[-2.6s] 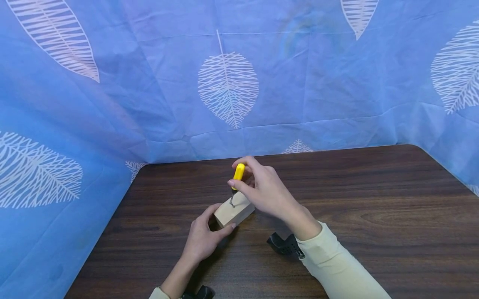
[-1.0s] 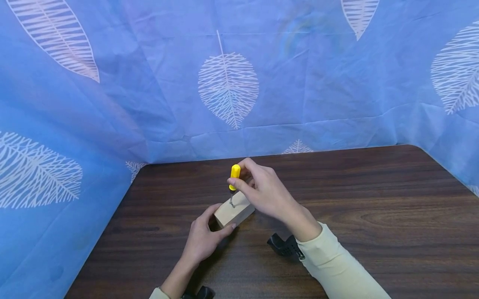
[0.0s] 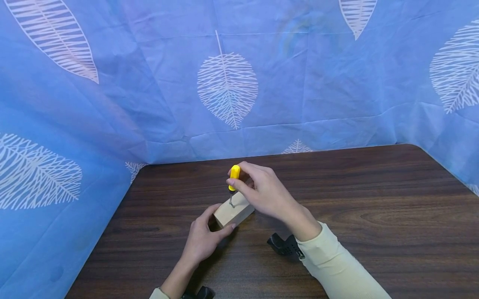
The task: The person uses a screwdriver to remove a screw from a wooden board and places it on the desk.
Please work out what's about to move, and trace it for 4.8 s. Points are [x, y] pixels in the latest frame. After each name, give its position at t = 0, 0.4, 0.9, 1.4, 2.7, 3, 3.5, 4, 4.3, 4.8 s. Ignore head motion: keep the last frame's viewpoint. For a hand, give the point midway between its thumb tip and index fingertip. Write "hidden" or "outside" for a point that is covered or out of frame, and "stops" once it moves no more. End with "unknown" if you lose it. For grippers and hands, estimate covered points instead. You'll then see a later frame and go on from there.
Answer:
right hand: [235, 182] [237, 177] [237, 176] [234, 176] [238, 171] [238, 177] [236, 179] [238, 175] [235, 181] [234, 180]

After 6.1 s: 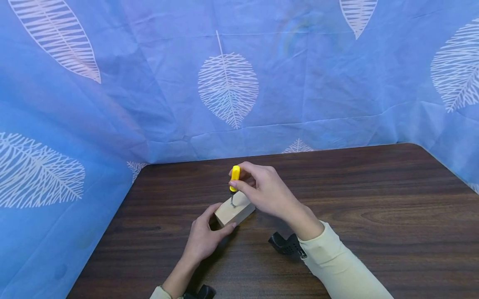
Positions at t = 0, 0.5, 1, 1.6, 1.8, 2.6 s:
yellow-handled screwdriver: [235, 180] [237, 180] [236, 180] [235, 178] [252, 176] [330, 223]
right hand: [236, 183] [237, 182] [238, 181] [238, 171] [258, 168] [312, 194]

